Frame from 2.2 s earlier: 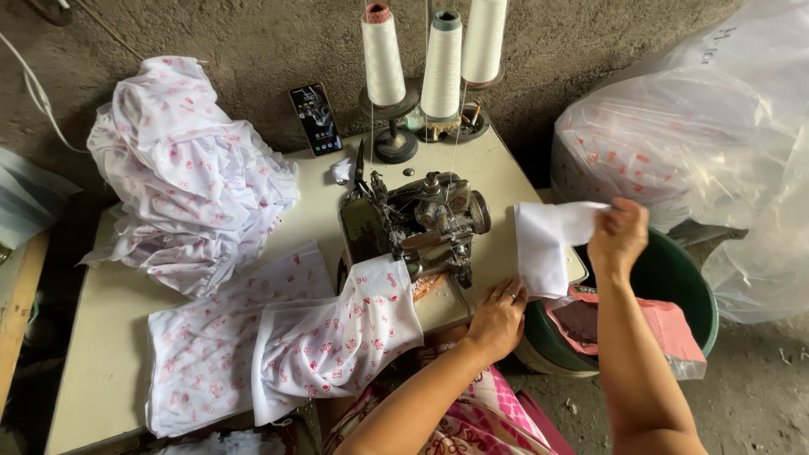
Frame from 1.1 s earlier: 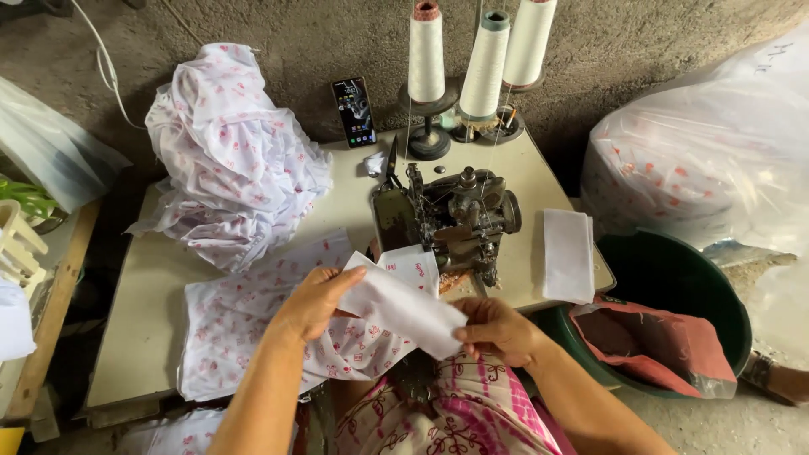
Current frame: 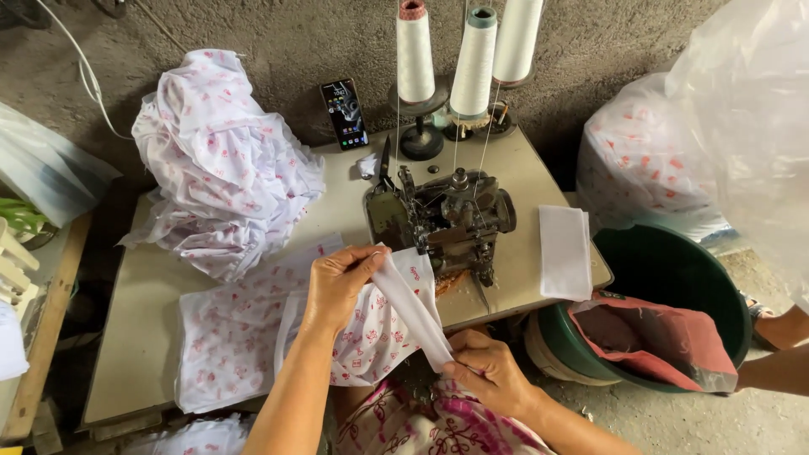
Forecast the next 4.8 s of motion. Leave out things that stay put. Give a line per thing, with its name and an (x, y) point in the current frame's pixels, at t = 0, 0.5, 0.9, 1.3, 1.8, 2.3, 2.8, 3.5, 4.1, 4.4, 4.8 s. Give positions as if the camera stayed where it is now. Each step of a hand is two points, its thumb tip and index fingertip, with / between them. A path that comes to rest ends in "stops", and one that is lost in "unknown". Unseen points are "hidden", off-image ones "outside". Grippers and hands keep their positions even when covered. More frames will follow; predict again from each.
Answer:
white fabric strip: (413, 312) (432, 311) (432, 320) (431, 321) (439, 338) (429, 312) (422, 292) (413, 263) (403, 241) (396, 236) (397, 232)
pink-printed white fabric piece: (368, 332) (368, 332) (368, 332) (368, 332) (337, 330) (342, 323) (338, 320) (337, 318) stops
left hand: (382, 259)/(384, 249) (411, 244)/(406, 236) (405, 255)/(395, 243) (411, 264)/(409, 261) (446, 280)/(427, 248) (415, 299)/(428, 276) (411, 288)/(424, 275) (410, 290)/(425, 275) (422, 291)/(430, 280) (417, 279)/(424, 270) (421, 280)/(425, 275)
right hand: (447, 365)/(443, 375) (451, 363)/(472, 384) (450, 374)/(468, 371) (444, 373)/(441, 357) (448, 364)/(448, 360) (450, 299)/(431, 289) (443, 285)/(429, 281) (440, 283)/(429, 282) (442, 280)/(434, 280) (438, 281)/(433, 283) (434, 278)/(430, 281)

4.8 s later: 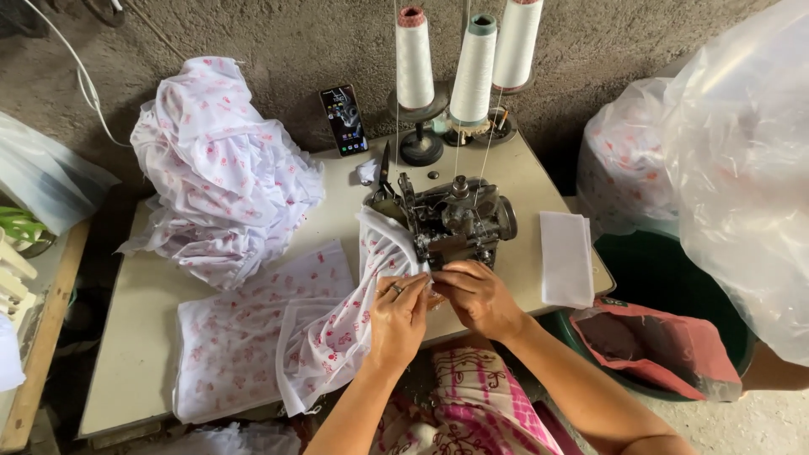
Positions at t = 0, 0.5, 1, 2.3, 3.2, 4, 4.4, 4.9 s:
white fabric strip: (399, 238) (394, 232) (389, 225) (387, 269) hidden hidden hidden hidden
pink-printed white fabric piece: (341, 324) (340, 317) (340, 316) (321, 337) (356, 337) hidden hidden hidden
left hand: (424, 286)/(429, 281) (423, 277)/(427, 277) (419, 269)/(422, 271) (380, 269)/(376, 254) (386, 385)/(330, 314) (290, 260)/(275, 246) (332, 334)/(321, 311) (321, 271)/(290, 260)
right hand: (437, 284)/(433, 287) (438, 281)/(434, 285) (439, 273)/(430, 281) (421, 334)/(420, 314) (369, 363)/(354, 360) (411, 372)/(406, 363) (384, 361)/(377, 350) (381, 353)/(373, 338)

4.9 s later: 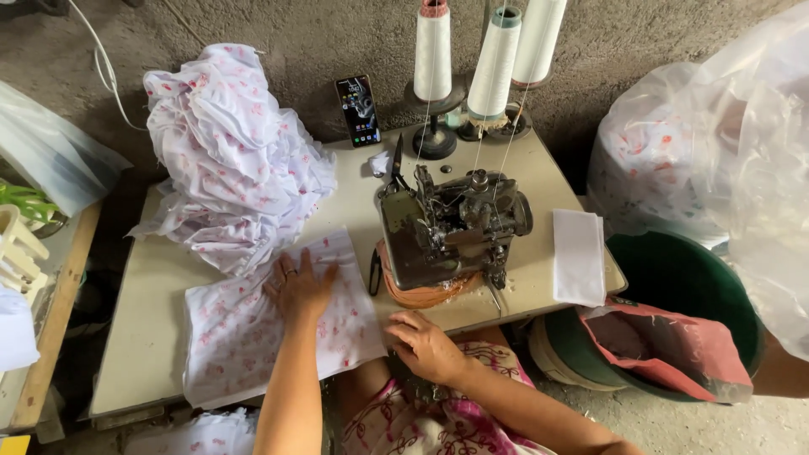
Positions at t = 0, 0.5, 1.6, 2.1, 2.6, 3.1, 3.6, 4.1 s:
pink-printed white fabric piece: (272, 320) (272, 320) (276, 316) (293, 325) (315, 365) (388, 328) (394, 331) (364, 338)
left hand: (334, 260)/(303, 248) (321, 268)/(304, 257) (322, 318)/(323, 314) (314, 367)/(302, 363) (246, 289)/(238, 286) (427, 265)/(416, 258) (422, 263)/(416, 253) (441, 285)/(438, 277)
right hand: (393, 344)/(385, 329) (384, 357)/(365, 337) (383, 352)/(376, 342) (354, 337)/(336, 310) (382, 378)/(365, 349) (426, 318)/(423, 304) (439, 346)/(438, 345) (441, 336)/(435, 331)

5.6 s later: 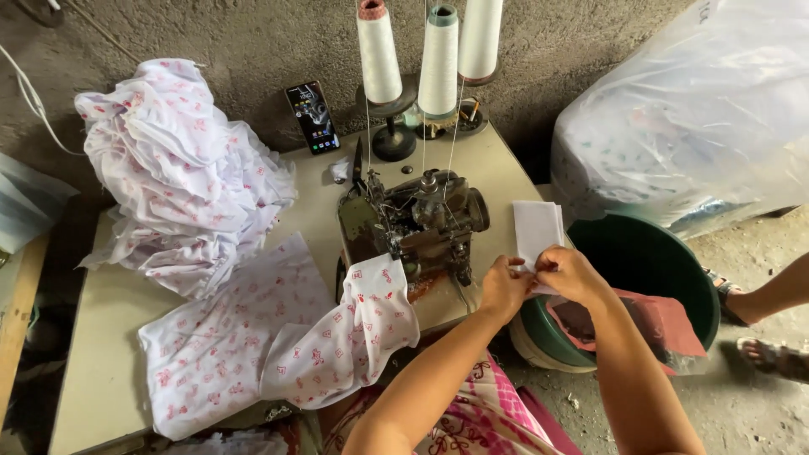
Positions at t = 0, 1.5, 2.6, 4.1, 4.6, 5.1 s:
white fabric strip: (538, 240) (580, 195) (371, 333) (391, 323) (396, 321) (411, 325)
left hand: (530, 275)/(522, 264) (529, 303)/(527, 275) (405, 304)/(398, 306) (357, 279)/(353, 270) (370, 262)/(365, 255) (384, 264)/(375, 242)
right hand: (531, 276)/(537, 273) (611, 185)/(615, 177) (392, 349)/(376, 302) (424, 382)/(418, 374) (430, 371)/(431, 376) (428, 379)/(431, 388)

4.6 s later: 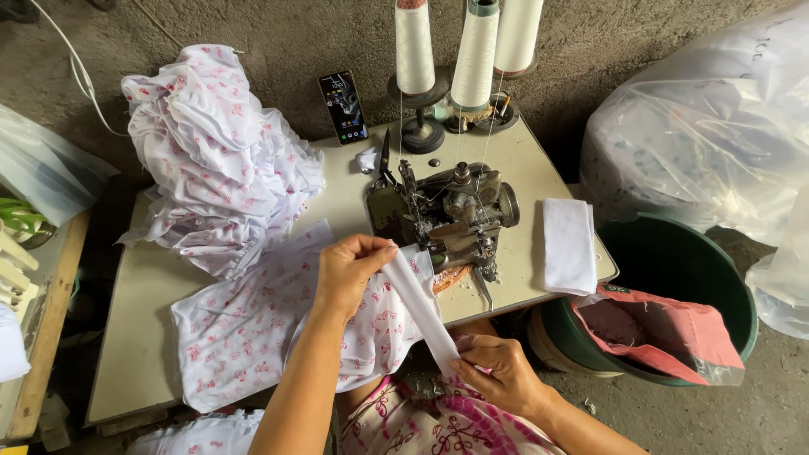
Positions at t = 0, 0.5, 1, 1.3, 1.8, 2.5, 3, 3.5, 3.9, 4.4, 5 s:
pink-printed white fabric piece: (374, 329) (374, 329) (374, 329) (349, 330) (343, 331) (342, 326) (350, 312) (350, 304) (347, 297) (348, 292) (348, 283)
white fabric strip: (421, 311) (434, 317) (432, 321) (439, 339) (437, 319) (424, 289) (423, 260) (415, 249) (407, 237) (403, 227) (398, 221)
left hand: (395, 252)/(391, 245) (408, 255)/(400, 233) (417, 257)/(409, 249) (446, 285)/(421, 252) (412, 296)/(431, 262) (419, 279)/(429, 267) (420, 283)/(430, 269) (410, 285)/(427, 267) (420, 280)/(432, 263) (425, 281)/(430, 270) (434, 276)/(434, 273)
right hand: (452, 363)/(452, 369) (449, 372)/(452, 380) (444, 375)/(459, 366) (442, 374)/(444, 375) (452, 368)/(447, 352) (447, 285)/(430, 277) (448, 281)/(435, 277) (453, 279)/(434, 272) (448, 283)/(438, 280) (445, 281)/(434, 280) (456, 275)/(446, 271)

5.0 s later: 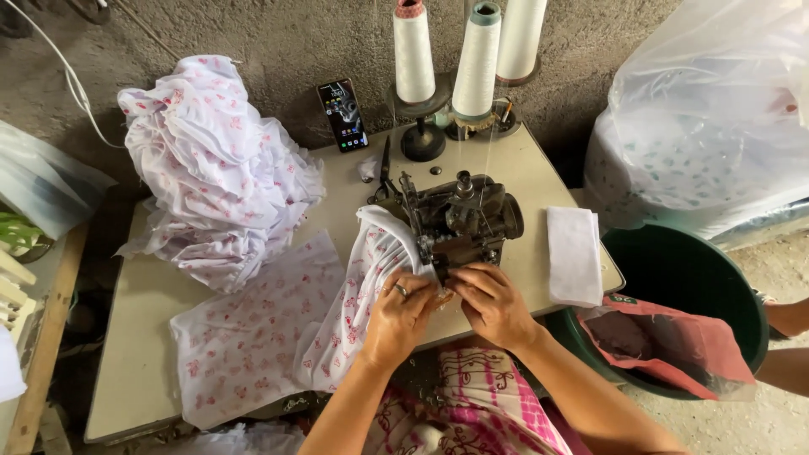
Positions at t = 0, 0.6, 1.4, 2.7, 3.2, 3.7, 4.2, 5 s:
pink-printed white fabric piece: (350, 311) (345, 311) (350, 339) (365, 412) (347, 400) (329, 371) (334, 341) (336, 349)
white fabric strip: (401, 235) (392, 231) (372, 293) hidden hidden (339, 449) (258, 349) (273, 352)
left hand: (438, 292)/(437, 288) (427, 281)/(429, 273) (440, 286)/(437, 277) (337, 376)/(356, 379) (336, 384)/(339, 400) (299, 297)/(284, 317) (412, 273)/(402, 266) (463, 304)/(444, 267)
right hand: (460, 289)/(450, 286) (468, 299)/(458, 300) (402, 361)/(395, 329) (386, 414)/(366, 367) (362, 427)/(355, 419) (389, 373)/(387, 374) (434, 374)/(429, 368) (532, 313)/(536, 308)

